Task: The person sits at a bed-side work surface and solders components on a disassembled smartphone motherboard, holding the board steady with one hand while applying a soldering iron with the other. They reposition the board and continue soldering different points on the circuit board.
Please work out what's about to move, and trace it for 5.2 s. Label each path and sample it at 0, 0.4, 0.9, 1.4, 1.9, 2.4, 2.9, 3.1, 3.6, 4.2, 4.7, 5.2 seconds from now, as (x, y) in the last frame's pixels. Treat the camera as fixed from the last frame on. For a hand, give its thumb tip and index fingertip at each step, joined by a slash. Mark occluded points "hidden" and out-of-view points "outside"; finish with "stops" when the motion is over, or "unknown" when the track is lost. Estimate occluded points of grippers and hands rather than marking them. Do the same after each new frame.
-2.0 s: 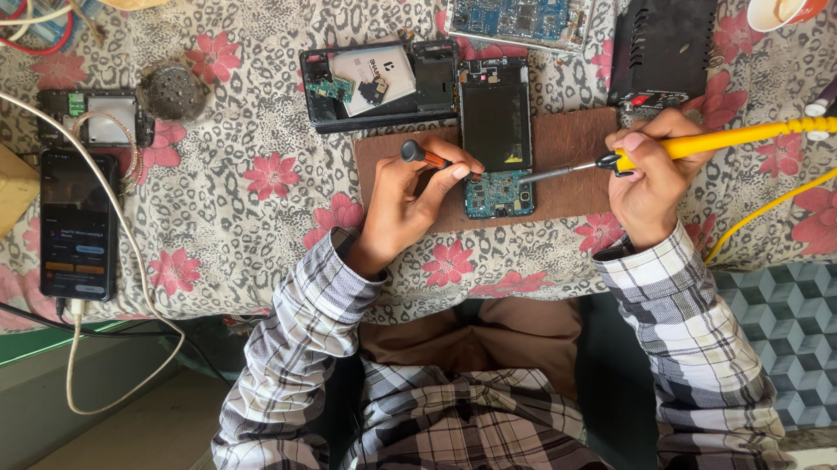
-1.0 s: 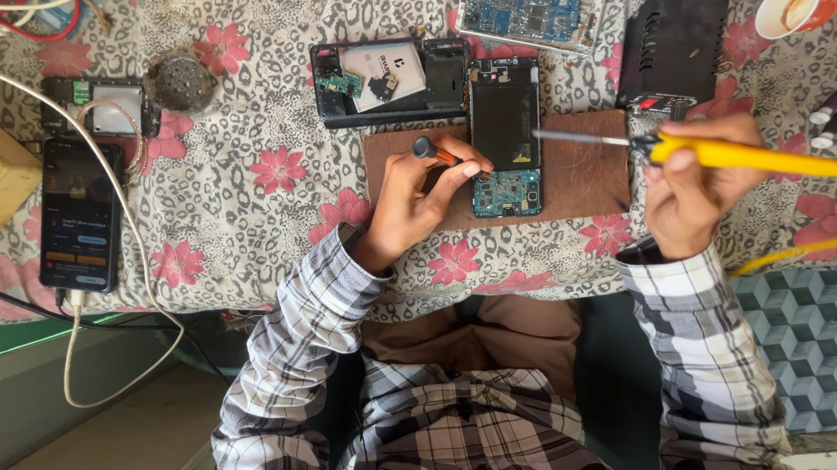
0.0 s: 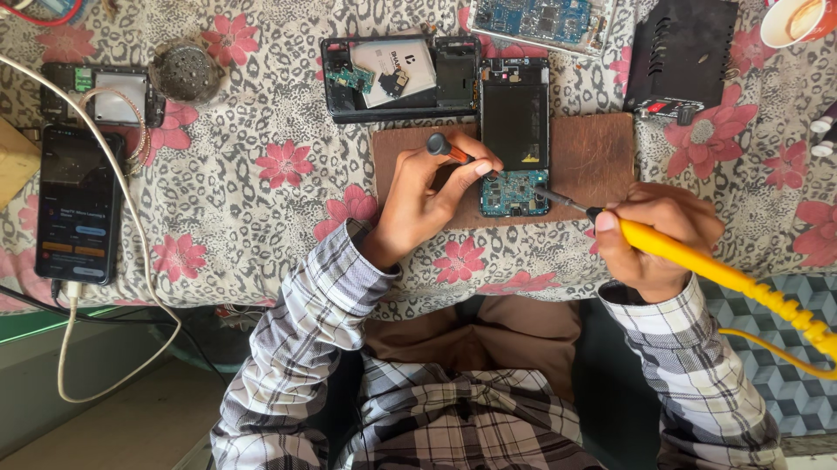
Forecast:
yellow soldering iron: (664, 247) (666, 244) (666, 247) (664, 247) (662, 246) (660, 240) (659, 193) (664, 187) (654, 194) (669, 179) (664, 172) (665, 173)
right hand: (602, 211)/(623, 215) (606, 212)/(627, 211) (605, 217)/(624, 215) (602, 218)/(622, 218) (601, 217)/(618, 216) (600, 215)/(615, 210) (618, 184)/(623, 188) (622, 180)/(629, 183) (612, 183)/(622, 181) (632, 164)/(637, 169) (622, 160)/(631, 168) (625, 162)/(633, 175)

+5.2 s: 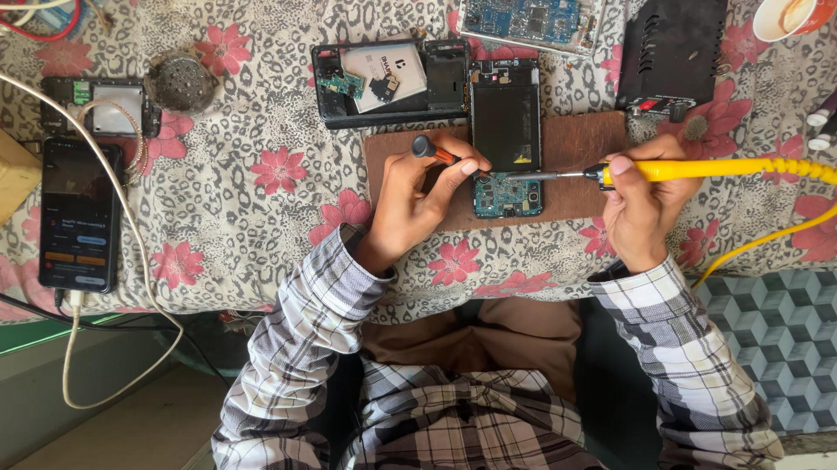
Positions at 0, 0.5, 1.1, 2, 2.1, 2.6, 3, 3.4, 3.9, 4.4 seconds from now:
right hand: (622, 160)/(631, 172) (636, 156)/(642, 168) (639, 157)/(645, 171) (640, 160)/(644, 176) (640, 160)/(645, 176) (638, 164)/(646, 176) (637, 165)/(646, 175) (631, 166)/(637, 175) (625, 168)/(634, 173) (622, 171)/(629, 175)

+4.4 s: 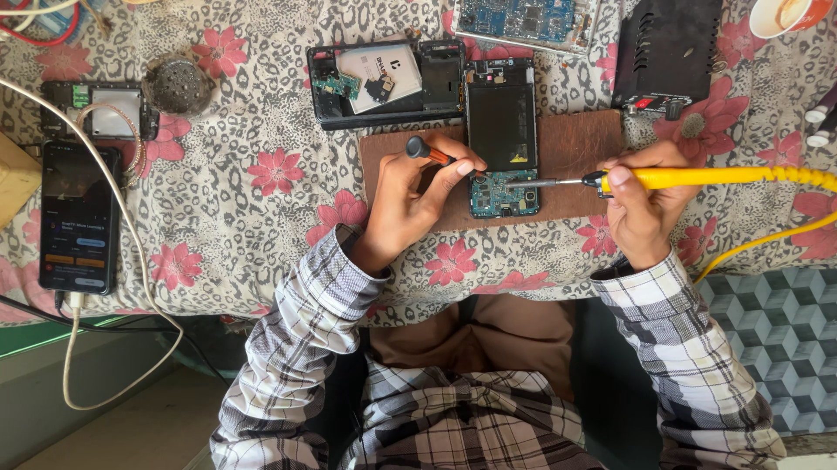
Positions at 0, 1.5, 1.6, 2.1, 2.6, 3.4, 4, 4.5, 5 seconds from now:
yellow soldering iron: (662, 178) (656, 180) (656, 181) (655, 179) (655, 178) (652, 178) (654, 177) (654, 175) (642, 175)
right hand: (621, 170)/(628, 174) (614, 173)/(623, 173) (614, 173)/(623, 173) (611, 173)/(621, 174) (611, 172)/(623, 170) (609, 172)/(618, 170) (611, 170)/(621, 169) (611, 167)/(621, 169) (601, 169)/(600, 167)

